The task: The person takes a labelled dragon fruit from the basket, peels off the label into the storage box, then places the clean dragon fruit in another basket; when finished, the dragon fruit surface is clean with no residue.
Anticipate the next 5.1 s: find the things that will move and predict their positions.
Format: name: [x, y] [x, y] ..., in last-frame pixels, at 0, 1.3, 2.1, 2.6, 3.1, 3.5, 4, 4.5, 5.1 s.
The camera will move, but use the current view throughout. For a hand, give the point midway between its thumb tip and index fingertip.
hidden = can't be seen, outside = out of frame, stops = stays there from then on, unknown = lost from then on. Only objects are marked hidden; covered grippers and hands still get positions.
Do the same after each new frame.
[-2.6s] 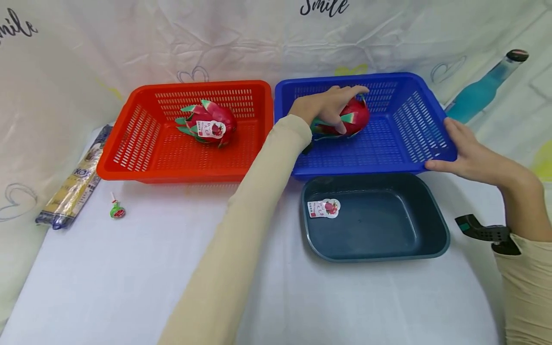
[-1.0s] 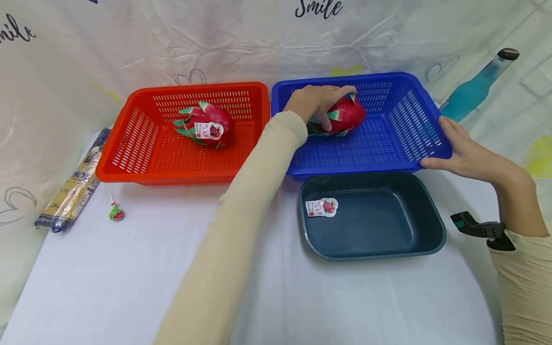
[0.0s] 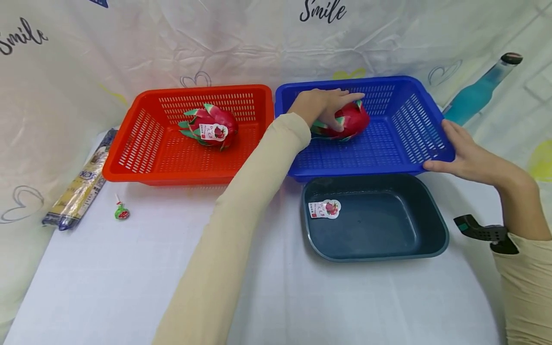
left hand: [361, 113] [371, 79] [299, 117] [255, 145] [210, 161] [168, 148] [146, 145] [136, 144] [130, 149]
right hand: [441, 139] [439, 138] [443, 119] [385, 136] [335, 163] [303, 162] [259, 138] [213, 105] [188, 91]

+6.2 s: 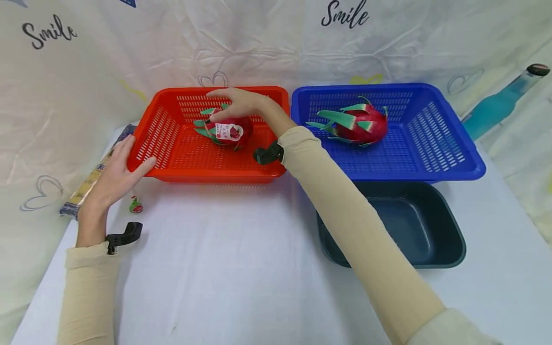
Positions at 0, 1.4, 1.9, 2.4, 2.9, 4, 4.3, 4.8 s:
red dragon fruit: [229, 127] [229, 127] [227, 128] [227, 128] [227, 128] [227, 128] [227, 126] [216, 111]
white and red fruit label: [229, 132] [229, 132] [228, 133] [228, 134] [229, 135] [228, 136] [228, 133] [215, 118]
right hand: [214, 107] [218, 119] [219, 118] [219, 116] [221, 117] [221, 120] [222, 117] [209, 95]

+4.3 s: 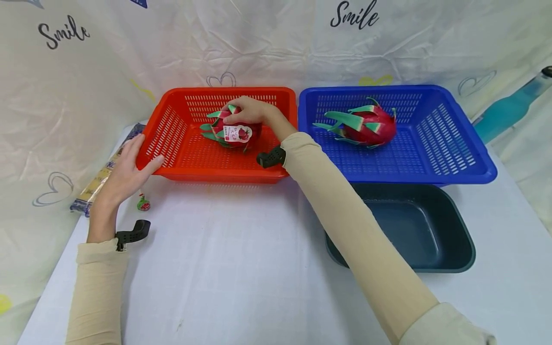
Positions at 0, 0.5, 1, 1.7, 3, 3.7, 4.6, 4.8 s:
red dragon fruit: [235, 126] [225, 110] [219, 117] [235, 152] [262, 233] stops
white and red fruit label: [237, 133] [225, 117] [222, 127] [245, 166] [270, 242] stops
left hand: [158, 145] [157, 145] [157, 145] [156, 145] [158, 144] [158, 144] [178, 145] [222, 181]
right hand: [229, 117] [218, 95] [215, 96] [237, 131] [261, 214] [257, 214] [263, 212] [267, 212]

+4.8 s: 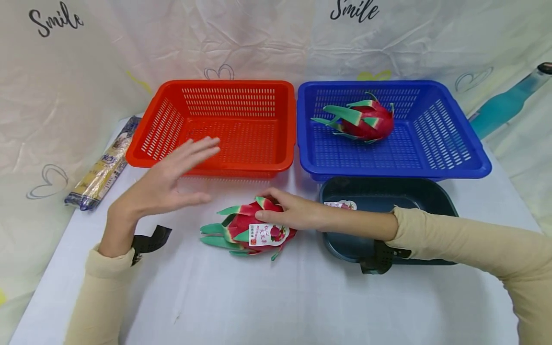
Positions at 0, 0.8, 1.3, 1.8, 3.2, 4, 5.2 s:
white and red fruit label: [268, 235] [269, 237] [277, 225] stops
left hand: [221, 175] [262, 224] [269, 218] stops
right hand: [265, 206] [291, 221] [279, 224] [274, 227] [276, 222] stops

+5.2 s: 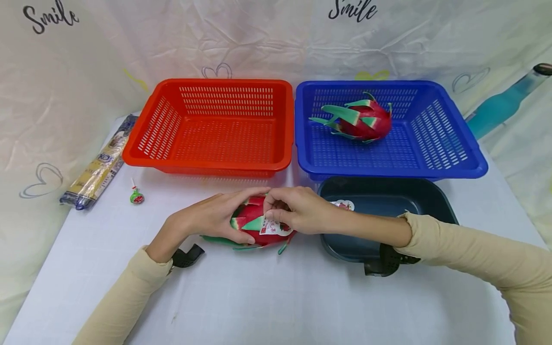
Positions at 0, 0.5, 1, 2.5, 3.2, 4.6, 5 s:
white and red fruit label: [276, 226] [280, 227] [284, 226] [379, 220] stops
right hand: [274, 218] [277, 218] [282, 211] [373, 216] [376, 213] [381, 224] [381, 221]

